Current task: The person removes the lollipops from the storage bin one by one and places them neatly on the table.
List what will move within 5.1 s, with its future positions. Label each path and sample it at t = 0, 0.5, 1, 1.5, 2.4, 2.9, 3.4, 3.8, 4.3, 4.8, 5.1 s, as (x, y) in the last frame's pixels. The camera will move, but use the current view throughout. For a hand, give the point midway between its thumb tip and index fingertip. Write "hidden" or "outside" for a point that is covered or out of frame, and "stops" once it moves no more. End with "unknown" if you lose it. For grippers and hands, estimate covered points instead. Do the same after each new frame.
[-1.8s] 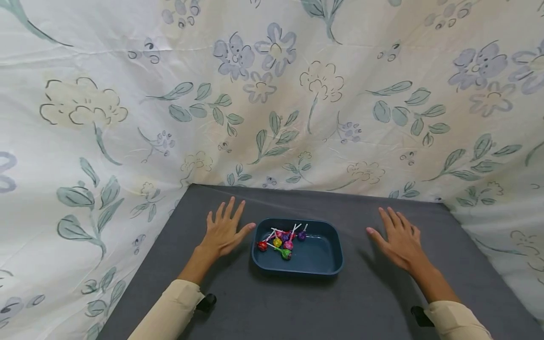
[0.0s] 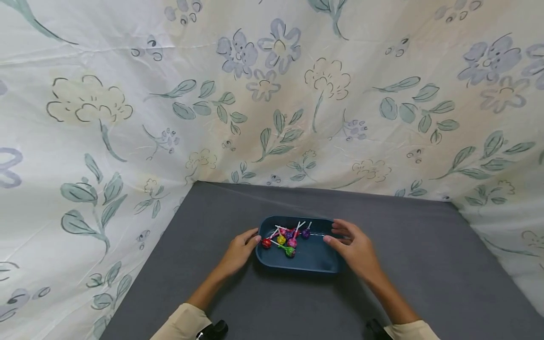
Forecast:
purple lollipop: (307, 231) (307, 231) (307, 231) (307, 231) (306, 230) (305, 237) (307, 234) (309, 232) (314, 228) (322, 226) (329, 226)
right hand: (331, 229) (320, 226) (316, 225) (312, 227) (306, 233) (304, 239) (306, 237) (310, 234) (319, 227) (328, 225) (334, 224)

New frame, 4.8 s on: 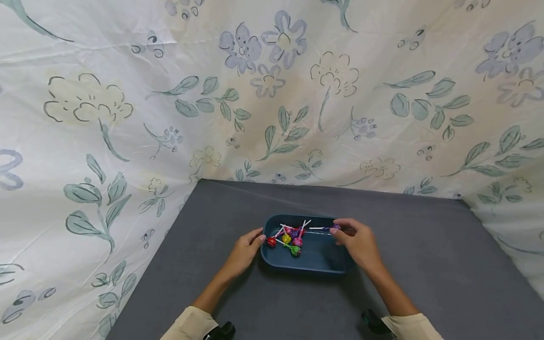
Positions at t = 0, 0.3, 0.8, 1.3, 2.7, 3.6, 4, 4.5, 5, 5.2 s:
purple lollipop: (329, 228) (336, 228) (345, 231) (354, 231) (375, 236) (380, 242) stops
right hand: (335, 226) (341, 226) (351, 228) (361, 230) (384, 237) (390, 244) (390, 244) (390, 243) (390, 238) (385, 236)

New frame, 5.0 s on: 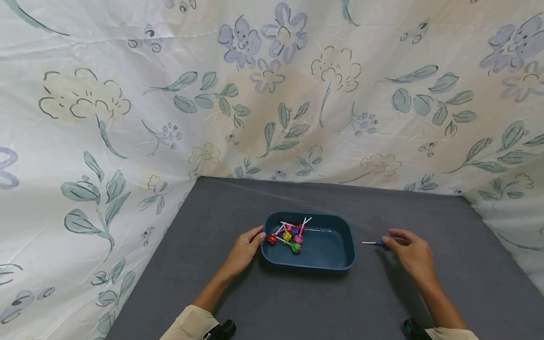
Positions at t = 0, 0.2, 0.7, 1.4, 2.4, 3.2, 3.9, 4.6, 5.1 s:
right hand: (391, 236) (385, 234) (370, 232) (354, 231) (329, 232) (313, 234) (305, 238) (296, 242) (296, 249)

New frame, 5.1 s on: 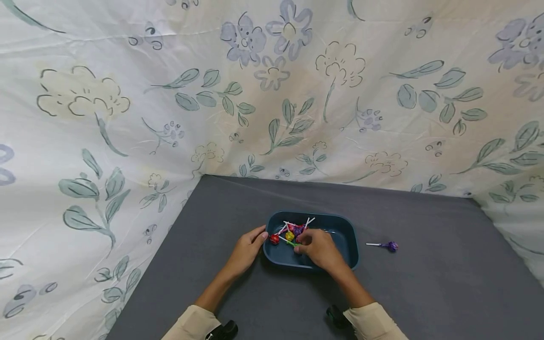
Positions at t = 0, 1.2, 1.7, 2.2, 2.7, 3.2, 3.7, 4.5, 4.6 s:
green lollipop: (292, 244) (298, 239) (305, 238) (315, 237) (329, 235) (342, 236) (363, 237) (381, 246) (383, 246)
right hand: (298, 247) (302, 243) (309, 239) (320, 236) (336, 232) (351, 233) (370, 234) (389, 244) (390, 244)

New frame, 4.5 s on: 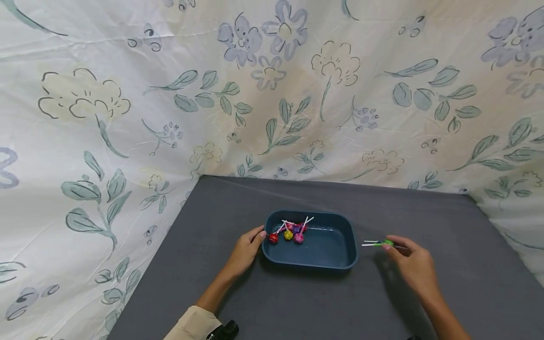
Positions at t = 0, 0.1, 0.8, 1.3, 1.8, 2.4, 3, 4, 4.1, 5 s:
right hand: (388, 242) (389, 242) (394, 247) (394, 248) (394, 249) (395, 246) (383, 238) (352, 233) (349, 233) (327, 232)

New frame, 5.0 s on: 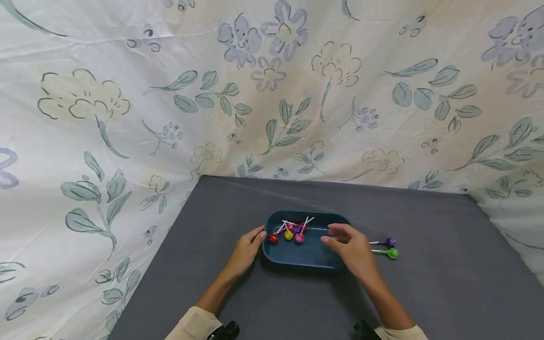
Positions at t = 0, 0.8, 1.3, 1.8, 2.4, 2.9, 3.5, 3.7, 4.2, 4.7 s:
pink lollipop: (300, 235) (300, 235) (300, 235) (299, 238) (300, 236) (304, 239) (311, 233) (315, 231) (326, 232) (338, 236)
right hand: (327, 232) (313, 231) (306, 234) (300, 238) (298, 243) (306, 241) (312, 236) (317, 235) (332, 233) (345, 237)

